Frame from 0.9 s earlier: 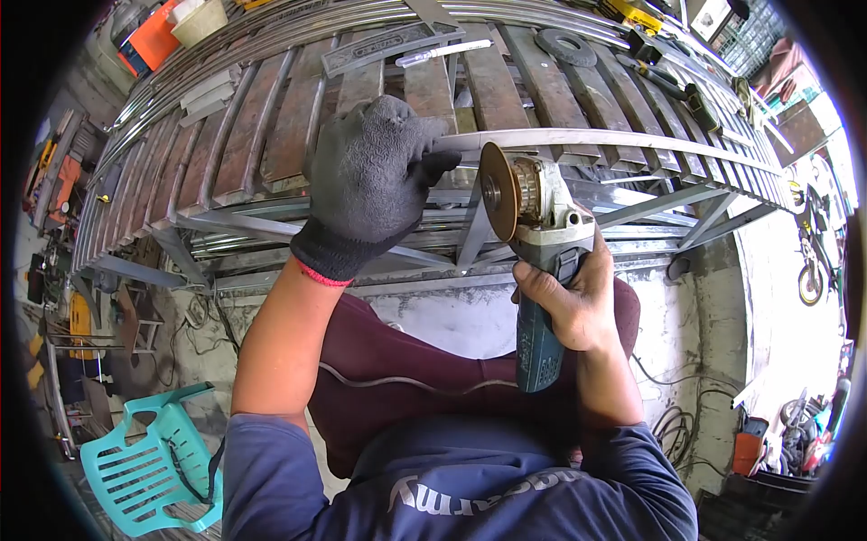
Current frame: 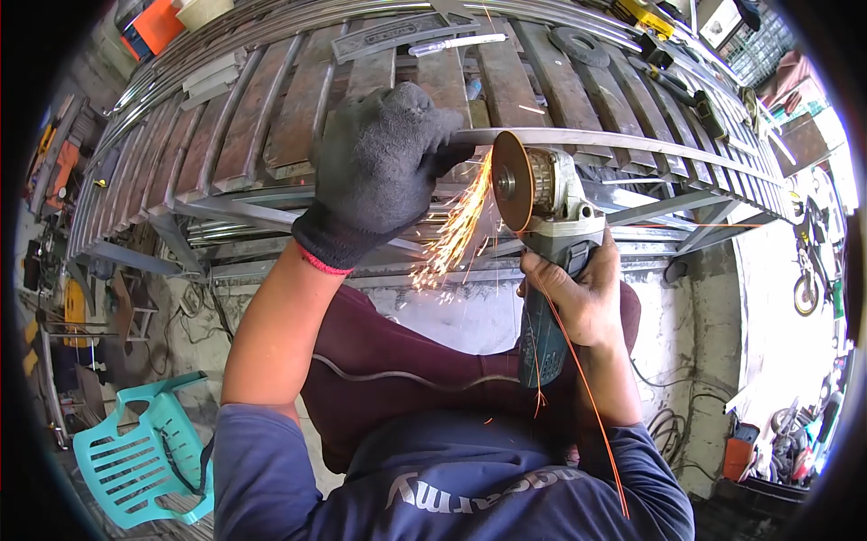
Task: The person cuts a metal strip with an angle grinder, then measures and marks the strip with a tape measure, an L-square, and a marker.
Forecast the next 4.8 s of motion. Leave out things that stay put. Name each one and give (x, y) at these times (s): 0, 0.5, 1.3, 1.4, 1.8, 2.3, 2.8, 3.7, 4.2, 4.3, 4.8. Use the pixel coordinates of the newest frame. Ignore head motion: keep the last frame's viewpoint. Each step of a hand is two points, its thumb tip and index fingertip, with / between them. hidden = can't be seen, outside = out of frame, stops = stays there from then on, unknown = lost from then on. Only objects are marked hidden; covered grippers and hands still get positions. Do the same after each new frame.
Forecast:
angle grinder: (553, 243) (554, 238) (558, 232) (558, 233) (556, 236) (553, 238) (556, 234) (558, 234) (581, 233) (592, 241) (607, 252)
long metal strip: (607, 138) (606, 138) (602, 137) (602, 138) (599, 138) (595, 138) (594, 137) (592, 139) (653, 142) (682, 148) (666, 129)
left hand: (464, 149)/(461, 125) (465, 150)/(462, 126) (461, 146)/(457, 124) (461, 148)/(459, 125) (461, 150)/(452, 133) (459, 149)/(460, 124) (458, 149)/(459, 122) (456, 146)/(461, 122) (452, 141)/(460, 128) (460, 140)/(465, 124) (443, 103)/(440, 112)
right hand: (523, 259)/(549, 202) (525, 258)/(542, 217) (529, 250)/(546, 205) (528, 249)/(545, 207) (527, 251)/(542, 209) (522, 252)/(540, 214) (526, 250)/(542, 207) (527, 248)/(546, 204) (549, 256)/(563, 212) (566, 257)/(585, 199) (579, 263)/(603, 202)

